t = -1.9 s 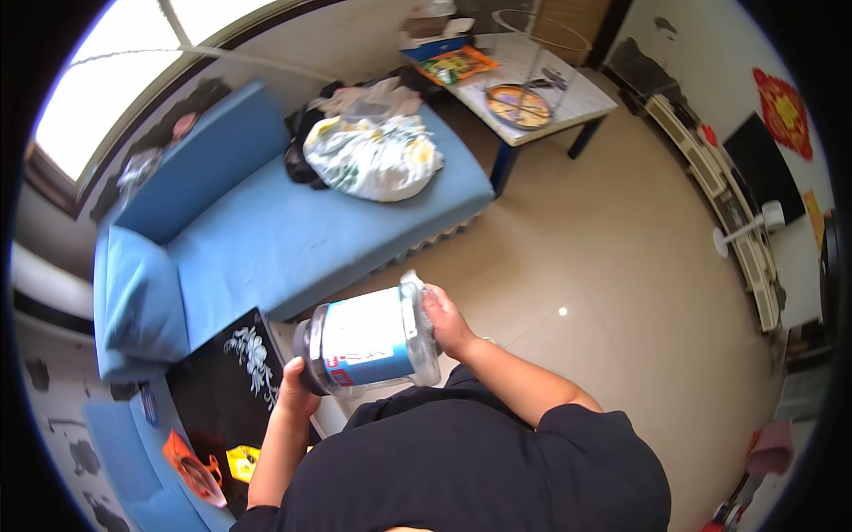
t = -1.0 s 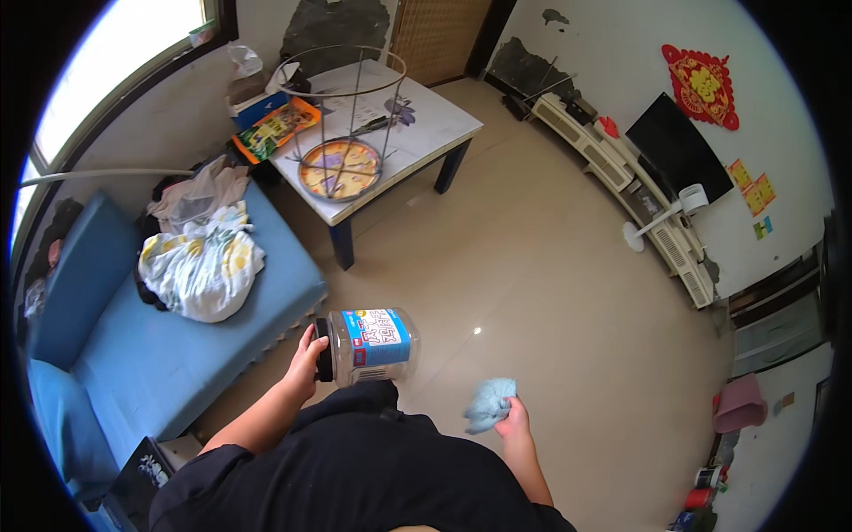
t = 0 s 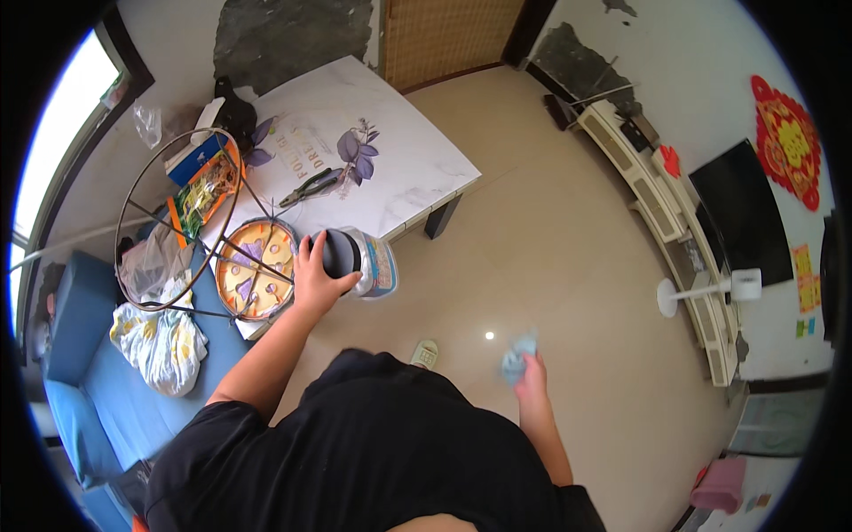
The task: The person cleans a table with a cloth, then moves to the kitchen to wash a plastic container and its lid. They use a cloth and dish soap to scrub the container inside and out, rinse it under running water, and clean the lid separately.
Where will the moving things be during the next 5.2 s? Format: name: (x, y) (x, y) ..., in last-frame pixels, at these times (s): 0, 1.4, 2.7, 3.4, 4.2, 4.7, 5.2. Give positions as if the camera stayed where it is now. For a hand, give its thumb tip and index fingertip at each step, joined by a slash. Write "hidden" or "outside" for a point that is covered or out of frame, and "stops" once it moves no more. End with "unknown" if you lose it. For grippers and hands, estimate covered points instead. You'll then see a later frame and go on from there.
clear plastic jar with black lid and blue label: (359, 262) (332, 209) stops
light green cleaning cloth: (519, 358) (409, 158) (302, 108) (310, 87) (373, 117) (284, 164) (275, 183)
left hand: (353, 277)/(321, 232) (402, 215)/(389, 204) (345, 156)/(330, 165) (344, 154)/(328, 163) (345, 154)/(328, 163) (347, 147)/(331, 157) (343, 144)/(328, 155)
right hand: (524, 351)/(524, 338) (407, 176)/(390, 168) (293, 120)/(281, 116) (302, 93)/(293, 89) (385, 123)/(372, 131) (279, 181)/(262, 180) (281, 197)/(267, 208)

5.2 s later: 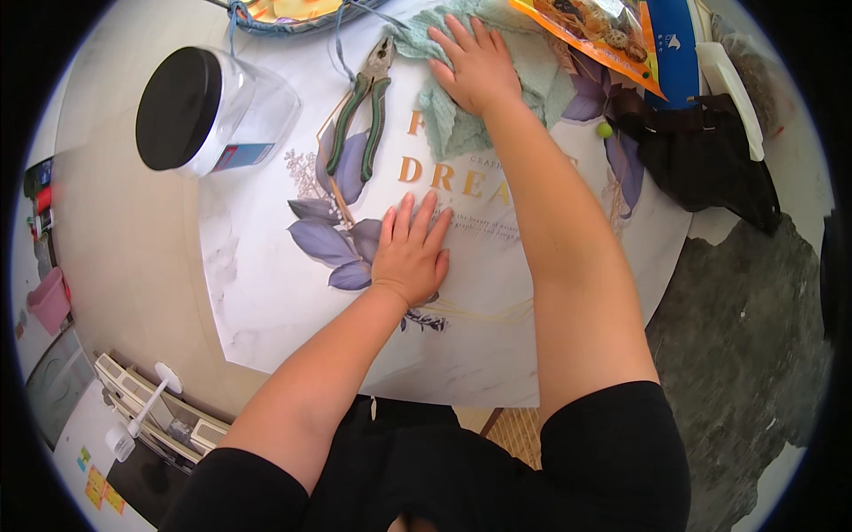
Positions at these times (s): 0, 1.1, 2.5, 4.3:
light green cleaning cloth: (482, 77) (506, 262) (275, 337) (540, 343)
green-handled pliers: (362, 106) (294, 377) (210, 378) (478, 260)
left hand: (441, 254)/(444, 212) (281, 421)/(298, 385) (226, 414)/(227, 385) (437, 305)/(419, 262)
right hand: (433, 63)/(433, 28) (500, 234)/(535, 218) (266, 360)/(247, 344) (512, 347)/(525, 321)

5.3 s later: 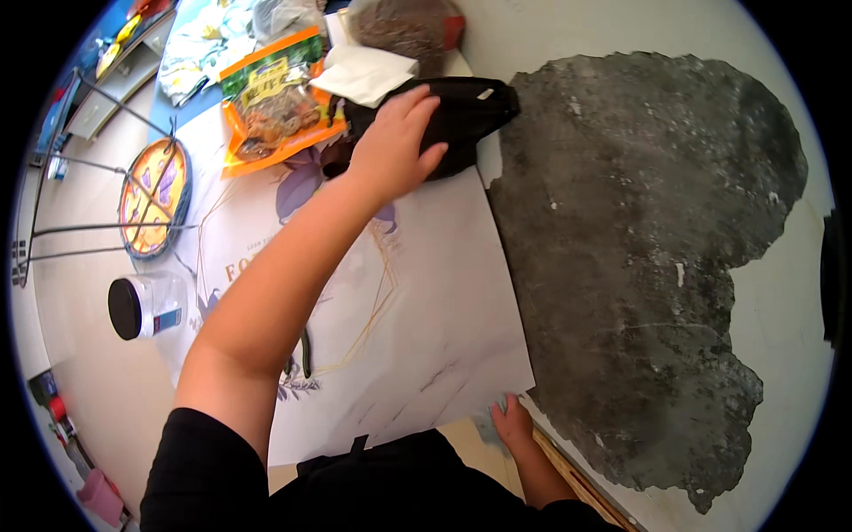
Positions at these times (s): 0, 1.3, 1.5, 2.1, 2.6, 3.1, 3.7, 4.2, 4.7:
light green cleaning cloth: (493, 428) (395, 173) (442, 164) (396, 199) (438, 163) (504, 429) (467, 240) (484, 361) (485, 357)
green-handled pliers: (305, 348) (305, 348) (305, 348) (305, 348) (305, 348) (305, 348) (305, 348) (305, 348) (291, 371)
dark brown leather shoulder bag: (437, 126) (334, 352) (332, 362) (299, 390) (292, 406) (303, 370) (376, 359) (433, 251) (403, 229)
small green ball: (322, 195) (322, 195) (322, 195) (331, 230) (335, 275) stops
left hand: (440, 147)/(435, 100) (326, 405)/(339, 385) (320, 415)/(334, 397) (294, 437)/(302, 419) (289, 447)/(296, 437) (274, 425)/(281, 406) (328, 407)/(320, 395) (432, 198)/(438, 189) (297, 332)/(281, 310)
right hand: (493, 406)/(509, 392) (402, 174)/(393, 161) (448, 147)/(448, 133) (410, 205)/(397, 206) (449, 167)/(440, 157) (503, 432)/(504, 432) (465, 257)/(465, 244) (474, 378)/(481, 369) (475, 371)/(489, 361)

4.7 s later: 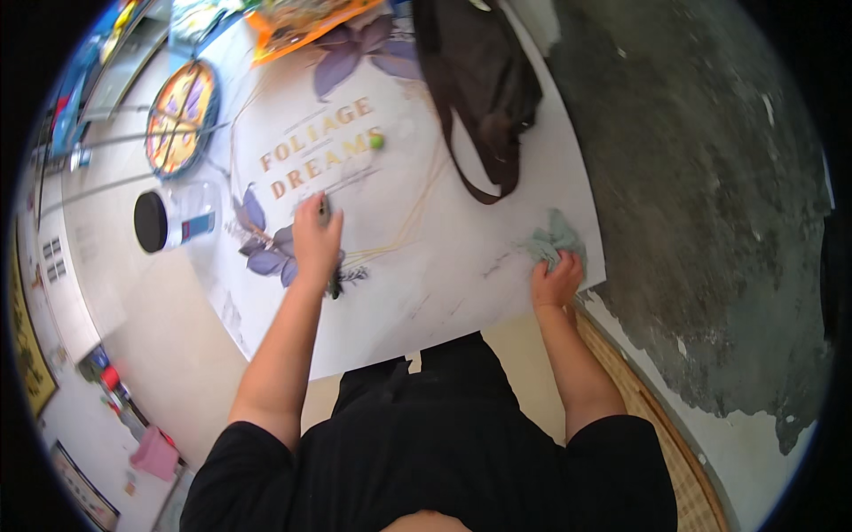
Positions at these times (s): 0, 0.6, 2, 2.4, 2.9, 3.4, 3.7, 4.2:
clear plastic jar with black lid and blue label: (177, 217) (177, 217) (281, 434) (336, 450) (383, 486) (386, 513) outside outside
light green cleaning cloth: (554, 245) (368, 167) (234, 217) (305, 395) (268, 453) (314, 484) (336, 520) (293, 485)
green-handled pliers: (330, 250) (315, 297) (306, 318) (306, 318) hidden hidden hidden hidden
left hand: (340, 214)/(321, 192) (343, 326)/(312, 308) (275, 456)/(274, 457) (334, 473)/(334, 474) (392, 506)/(391, 508) (401, 526)/(412, 523) outside outside
right hand: (543, 262)/(558, 249) (370, 189)/(362, 168) (247, 227)/(232, 214) (318, 389)/(307, 393) (243, 447)/(251, 454) (304, 491)/(317, 482) (336, 525)/(338, 521) (289, 491)/(296, 486)

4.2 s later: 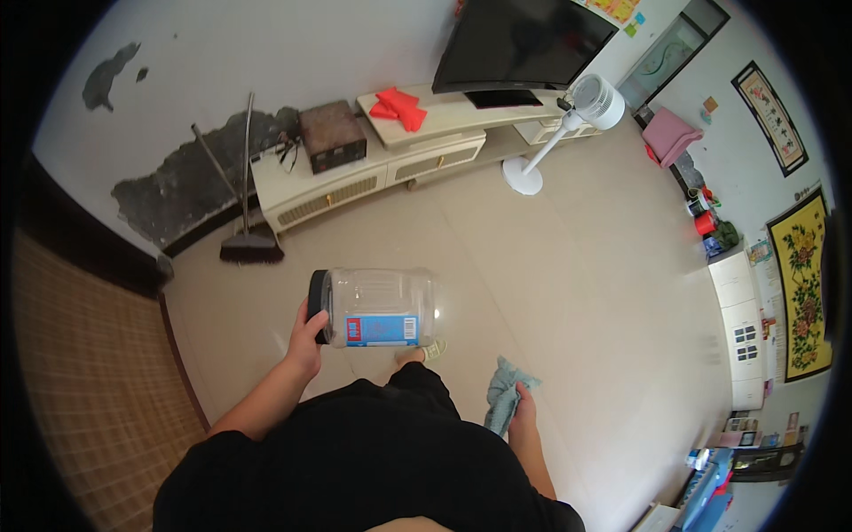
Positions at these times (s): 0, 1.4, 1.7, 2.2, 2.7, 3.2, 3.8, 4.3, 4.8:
clear plastic jar with black lid and blue label: (373, 309) (623, 202) (633, 188) (649, 164) (655, 146) (645, 124) (652, 101) (639, 83) (634, 67)
light green cleaning cloth: (507, 395) (639, 288) (672, 242) (683, 227) (684, 196) (678, 154) (675, 135) (661, 99) (657, 98)
left hand: (323, 314)/(318, 294) (635, 173)/(623, 171) (642, 162)/(636, 167) (656, 143)/(647, 144) (663, 130)/(655, 131) (650, 112)/(647, 115) (655, 91)/(652, 91) (640, 73)/(641, 76) (636, 60)/(635, 61)
right hand: (517, 381)/(506, 376) (649, 288)/(643, 285) (679, 241)/(673, 240) (690, 227)/(684, 227) (688, 195)/(684, 194) (682, 152)/(678, 152) (678, 134)/(674, 134) (664, 98)/(660, 98) (660, 97)/(657, 97)

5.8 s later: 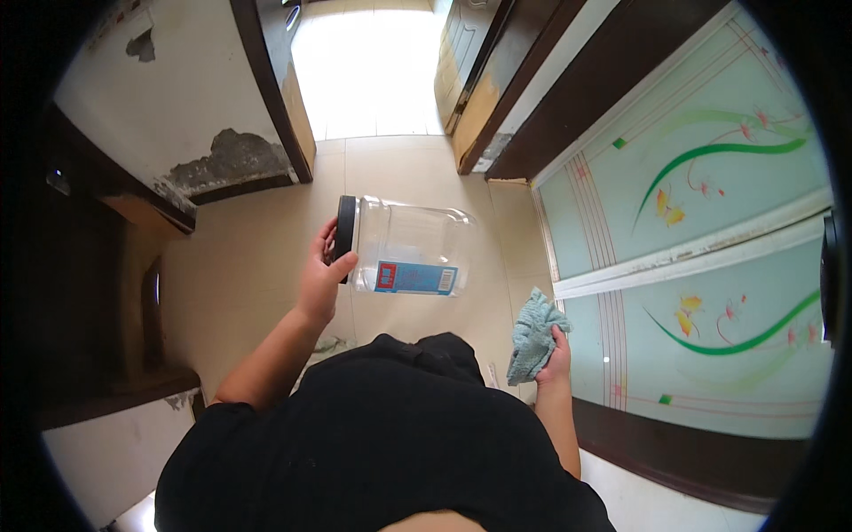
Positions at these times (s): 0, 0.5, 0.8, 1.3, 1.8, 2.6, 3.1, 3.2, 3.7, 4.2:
clear plastic jar with black lid and blue label: (406, 247) (405, 104) (376, 82) (383, 10) outside outside outside outside outside hidden
light green cleaning cloth: (535, 336) (498, 153) (449, 79) (450, 39) outside outside outside outside outside outside
left hand: (355, 253)/(336, 218) (368, 103)/(347, 95) (346, 82)/(328, 86) (367, 9)/(351, 10) outside outside outside outside outside unknown
right hand: (555, 325)/(539, 314) (509, 131)/(490, 130) (454, 61)/(440, 66) (457, 29)/(444, 30) outside outside outside outside outside outside

